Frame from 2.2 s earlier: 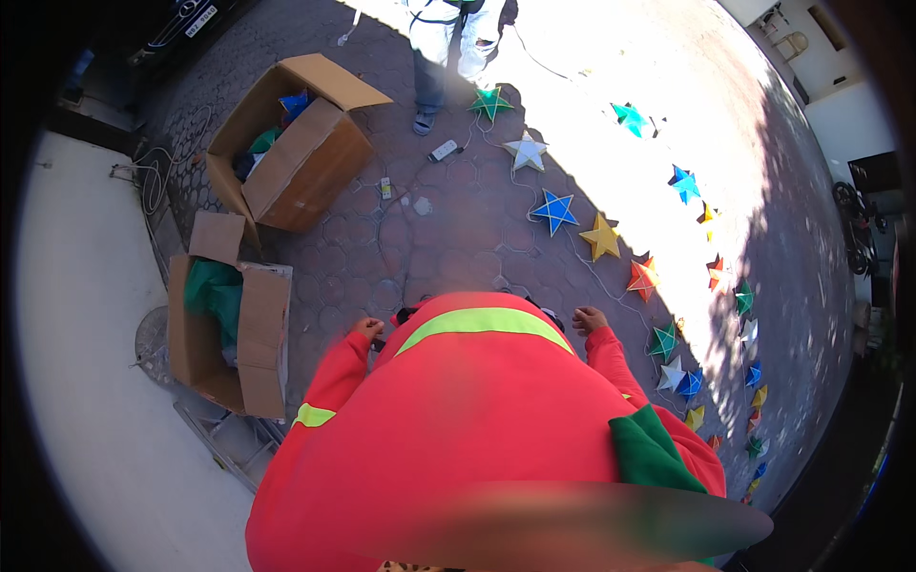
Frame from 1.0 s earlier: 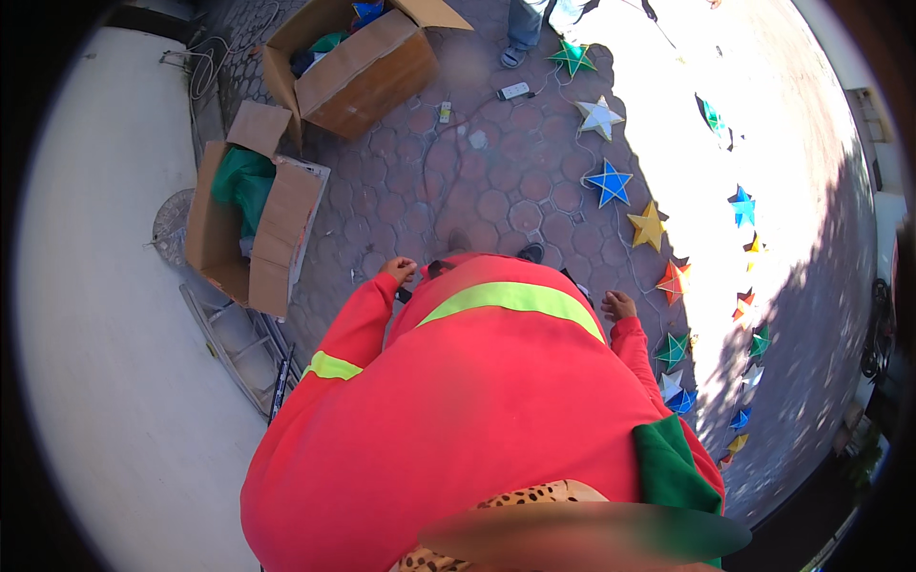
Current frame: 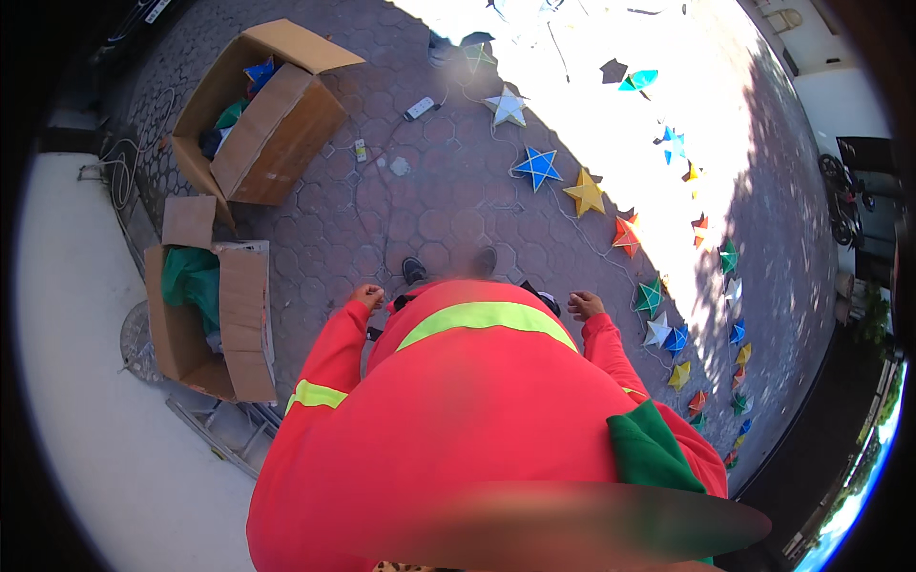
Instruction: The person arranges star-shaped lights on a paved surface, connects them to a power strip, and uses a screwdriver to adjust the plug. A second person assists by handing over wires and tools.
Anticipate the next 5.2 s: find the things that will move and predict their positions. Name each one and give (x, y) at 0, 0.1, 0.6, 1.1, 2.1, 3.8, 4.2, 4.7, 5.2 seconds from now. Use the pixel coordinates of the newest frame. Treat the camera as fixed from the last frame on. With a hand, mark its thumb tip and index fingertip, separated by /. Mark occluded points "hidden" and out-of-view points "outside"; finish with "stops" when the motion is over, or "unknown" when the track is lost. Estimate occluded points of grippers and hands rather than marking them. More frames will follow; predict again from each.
left hand: (383, 290)/(380, 289) (382, 293)/(381, 293) (411, 241)/(408, 239) (412, 212)/(408, 210) (513, 278)/(511, 270) (534, 244)/(525, 239) (395, 268)/(388, 264) (380, 142)/(377, 142) (429, 106)/(425, 103)
right hand: (571, 294)/(570, 293) (570, 297)/(569, 296) (588, 319)/(586, 318) (505, 375)/(503, 374) (532, 420)/(529, 417) (546, 408)/(542, 405) (598, 348)/(594, 347) (506, 257)/(509, 254) (474, 174)/(476, 176)

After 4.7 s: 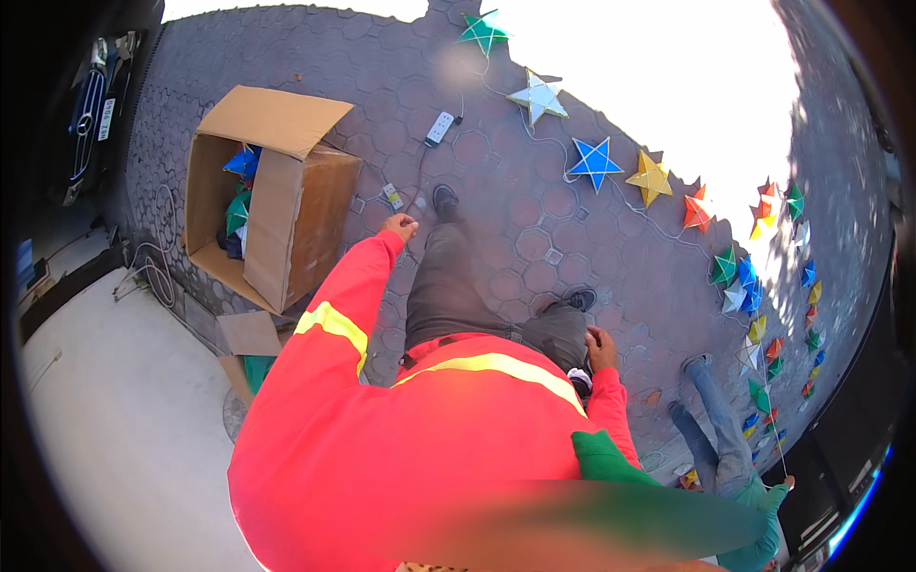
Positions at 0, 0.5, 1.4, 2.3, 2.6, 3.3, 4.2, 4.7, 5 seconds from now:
string of colored star lights: (650, 179) (650, 179) (573, 151) (575, 150) (578, 151) (576, 152) (578, 153) stops
left hand: (416, 226)/(413, 224) (450, 136)/(444, 131) (429, 127)/(425, 125) (437, 134)/(431, 131) (436, 134)/(430, 131) (437, 136)/(430, 132) (416, 121)/(409, 118) (362, 163)/(360, 157) (362, 183)/(361, 175)
right hand: (589, 341)/(591, 333) (538, 250)/(540, 251) (568, 201)/(569, 195) (569, 196)/(571, 189) (568, 196)/(571, 189) (567, 196)/(570, 189) (567, 197)/(569, 189) (579, 207)/(582, 203) (568, 194)/(574, 183)

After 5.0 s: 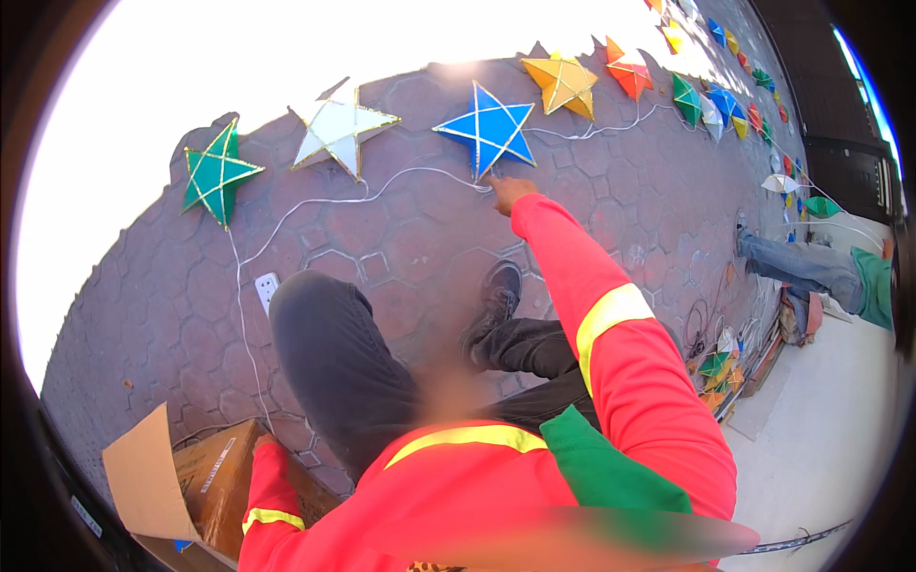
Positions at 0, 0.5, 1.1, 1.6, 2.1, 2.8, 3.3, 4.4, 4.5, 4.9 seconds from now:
string of colored star lights: (487, 130) (525, 189) (605, 283) (602, 273) (689, 152) (689, 152) (689, 152) (671, 124) (687, 142) (725, 194)
left hand: (284, 442)/(274, 431) (295, 427)/(285, 416) (300, 441)/(288, 429) (272, 428)/(260, 416) (331, 311)/(318, 272) (694, 419)/(666, 414) (768, 255)/(755, 253) (693, 152)/(685, 151) (703, 175)/(697, 176) (729, 240)/(724, 241)
right hand: (501, 204)/(493, 183) (543, 262)/(535, 250) (552, 327)/(545, 320) (556, 336)/(549, 331) (587, 553)/(574, 542) (750, 406)/(743, 402) (794, 296)/(785, 291) (710, 151)/(706, 151) (712, 160)/(710, 157) (711, 160)/(710, 160)

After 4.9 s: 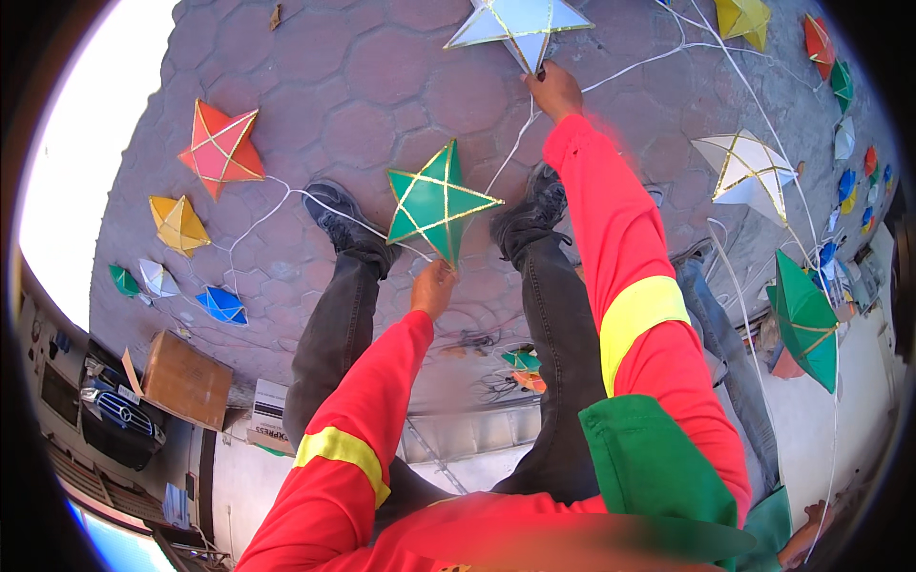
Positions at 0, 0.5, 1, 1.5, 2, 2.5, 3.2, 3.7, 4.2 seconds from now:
string of colored star lights: (438, 202) (451, 270) (455, 266) outside stops
left hand: (453, 275)/(448, 271) (440, 331)/(437, 326) (450, 332)/(439, 312) (428, 386)/(421, 363) (260, 463)/(247, 427) (372, 438)/(366, 410) unknown
right hand: (526, 78)/(543, 74) (597, 262)/(599, 259) (570, 296)/(579, 284) (519, 405)/(512, 405) (557, 430)/(564, 409) (598, 438)/(597, 426) (741, 418)/(742, 394) (835, 360)/(828, 325) (761, 293)/(751, 277)

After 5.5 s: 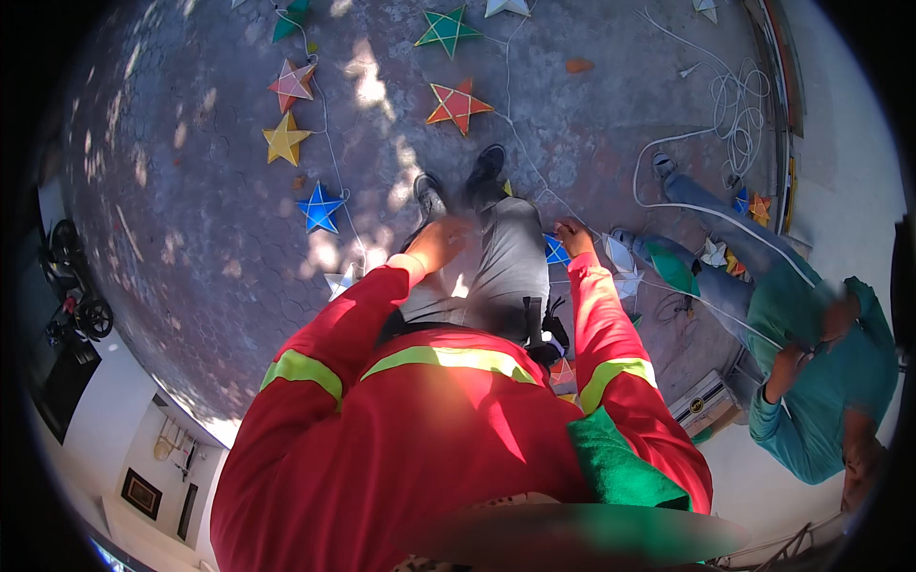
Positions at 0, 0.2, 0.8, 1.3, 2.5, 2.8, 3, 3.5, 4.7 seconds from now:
string of colored star lights: (457, 104) (457, 104) (448, 119) (580, 122) (604, 155) stops
left hand: (464, 241)/(466, 225) (524, 251)/(530, 235) (554, 240)/(557, 227) (549, 232)/(553, 221) (384, 39)/(380, 46) outside outside unknown
right hand: (558, 226)/(556, 223) (539, 181)/(537, 180) (515, 128)/(519, 127) (636, 120)/(640, 120) (627, 182)/(624, 180) (597, 96)/(594, 94) (594, 102)/(591, 103) (567, 77)/(564, 78) (664, 284)/(668, 286)

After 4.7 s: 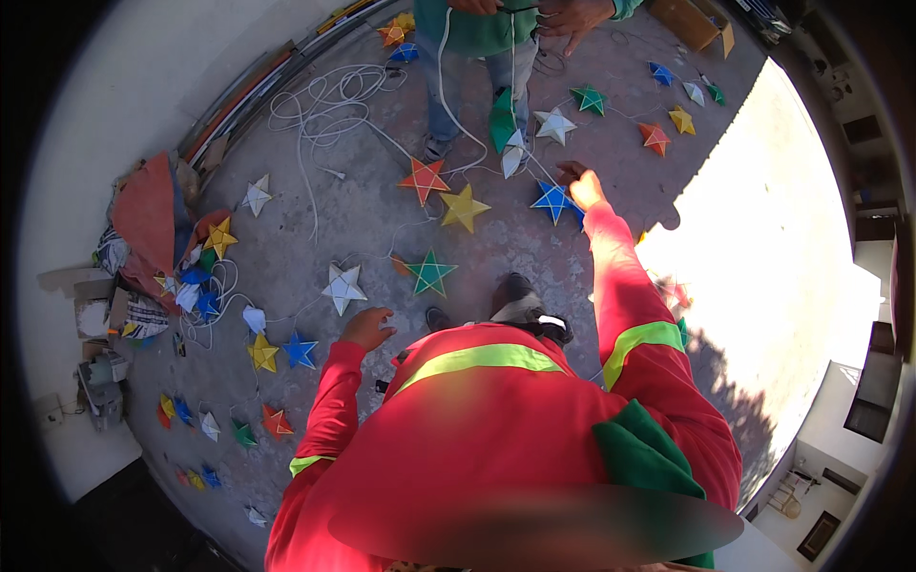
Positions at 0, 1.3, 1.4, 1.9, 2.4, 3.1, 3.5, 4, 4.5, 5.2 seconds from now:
string of colored star lights: (561, 202) (566, 202) (566, 204) (551, 243) (566, 226) (524, 228) (521, 196) (544, 202) (496, 233) (572, 227)
left hand: (393, 331)/(390, 313) (559, 187)/(558, 175) (561, 190)/(560, 178) (565, 182)/(561, 172) (571, 165)/(570, 157) (504, 49)/(505, 37) (425, 7)/outside (401, 4)/outside (457, 40)/(457, 32) (588, 141)/(587, 136)
right hand: (559, 177)/(558, 167) (552, 75)/(543, 74) (557, 80)/(548, 78) (572, 201)/(568, 196) (601, 240)/(601, 230) (550, 246)/(555, 228) (561, 241)/(561, 241) (504, 193)/(503, 193) (548, 222)/(542, 226) (592, 263)/(590, 258)

